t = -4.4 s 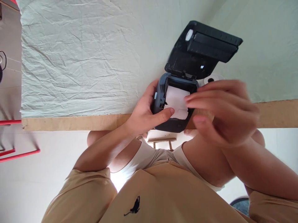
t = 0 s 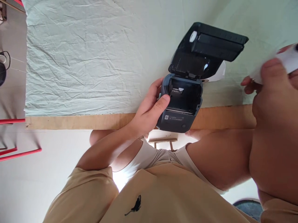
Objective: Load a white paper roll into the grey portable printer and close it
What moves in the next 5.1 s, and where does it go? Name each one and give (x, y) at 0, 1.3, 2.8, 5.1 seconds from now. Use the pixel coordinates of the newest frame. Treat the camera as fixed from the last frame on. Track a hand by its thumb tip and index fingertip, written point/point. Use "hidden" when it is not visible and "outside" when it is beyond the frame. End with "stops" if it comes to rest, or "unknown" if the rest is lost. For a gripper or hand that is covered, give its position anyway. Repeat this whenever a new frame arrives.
thick white paper roll with narrow core: (214, 76) (207, 89) (220, 88) (178, 120)
left hand: (165, 95)/(169, 80) (161, 96)/(168, 79) (166, 92)/(168, 79) (181, 123)/(170, 78)

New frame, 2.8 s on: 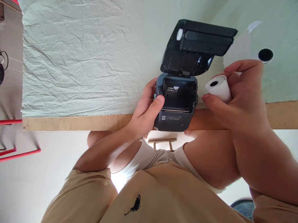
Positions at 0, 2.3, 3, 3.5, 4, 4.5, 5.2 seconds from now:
grey portable printer: (176, 99) (176, 103) (179, 101) (178, 101) (177, 100) (177, 101) (178, 109)
thick white paper roll with narrow core: (218, 89) (174, 122) (175, 124) (169, 125) (171, 123) (178, 105) (182, 111)
left hand: (163, 93)/(166, 79) (179, 124)/(168, 79) (160, 99)/(170, 76) (153, 90)/(168, 75) unknown
right hand: (198, 99)/(213, 75) (232, 112)/(199, 83) (178, 109)/(184, 73) (172, 120)/(187, 74) (175, 119)/(189, 73) (222, 87)/(245, 47) (187, 105)/(180, 95)

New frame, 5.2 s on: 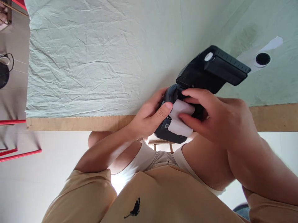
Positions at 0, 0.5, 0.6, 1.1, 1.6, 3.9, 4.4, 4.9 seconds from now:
grey portable printer: (178, 110) (179, 106) (178, 104) stops
thin white paper roll with wide core: (255, 61) (255, 61) (255, 61) (255, 61) (255, 61) (195, 104) (177, 98) (175, 103)
thick white paper roll with narrow core: (182, 113) (227, 103) (225, 98) (220, 85) (209, 85) stops
left hand: (173, 104)/(181, 95) (169, 97)/(176, 88) (164, 91)/(172, 86) (166, 88)/(170, 86) (163, 91)/(170, 84) (163, 98)/(170, 86) (167, 99)/(172, 87) (174, 123)/(168, 79)
right hand: (187, 107)/(180, 97) (218, 107)/(204, 88) unknown

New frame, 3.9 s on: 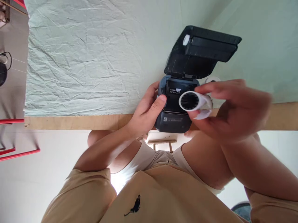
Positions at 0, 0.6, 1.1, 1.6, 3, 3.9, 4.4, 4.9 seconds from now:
grey portable printer: (177, 102) (176, 102) (178, 101) (177, 102) (176, 101) (177, 101) (179, 106) (179, 110)
thin white paper roll with wide core: (196, 102) (178, 96) (176, 101) hidden (173, 118) (179, 100) (182, 107) (185, 111)
left hand: (163, 96)/(170, 85) (168, 97)/(172, 86) (174, 121)/(168, 78) unknown
right hand: (181, 100)/(188, 100) (187, 93)/(181, 101) (174, 125)/(171, 115) (209, 103)/(242, 43) (178, 111)/(184, 80) (205, 98)/(196, 79) (194, 96)/(185, 103) (188, 106)/(184, 112)

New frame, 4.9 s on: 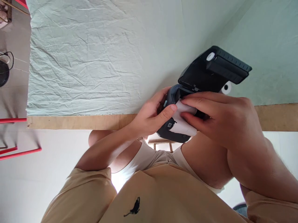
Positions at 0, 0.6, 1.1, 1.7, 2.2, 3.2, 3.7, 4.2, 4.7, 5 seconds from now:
grey portable printer: (179, 110) (181, 110) (179, 103) stops
thin white paper roll with wide core: (185, 111) (200, 115) (281, 93) (274, 75) (245, 73) stops
thick white paper roll with narrow core: (225, 89) (225, 89) (225, 89) (225, 89) (225, 89) (208, 92) (209, 92) (213, 93) (204, 95) (196, 97)
left hand: (178, 112)/(182, 92) (179, 113)/(182, 92) (170, 94)/(172, 84) (171, 96)/(173, 84) (172, 97)/(173, 84) (168, 97)/(172, 85) (167, 98)/(172, 85) (170, 96)/(171, 85) (168, 101)/(173, 85) (172, 106)/(175, 86)
right hand: (189, 107)/(185, 112) (202, 116)/(202, 107) outside/(243, 68) (235, 77)/(245, 72) (233, 80)/(251, 60) (199, 100)/(195, 87) (201, 102)/(196, 82) (196, 101)/(208, 79) unknown

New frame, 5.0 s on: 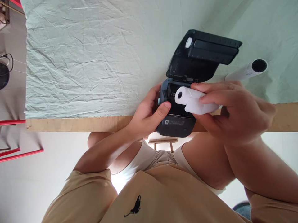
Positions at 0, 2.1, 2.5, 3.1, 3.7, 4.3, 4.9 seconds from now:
thick white paper roll with narrow core: (195, 99) (176, 123) (176, 123) (175, 123) (171, 124) (171, 123) (178, 112)
right hand: (188, 101)/(191, 106) (193, 123)/(178, 101) (179, 113)/(181, 77) (179, 114)/(186, 74) (176, 121)/(188, 74) (172, 124)/(186, 80) (194, 104)/(205, 92)

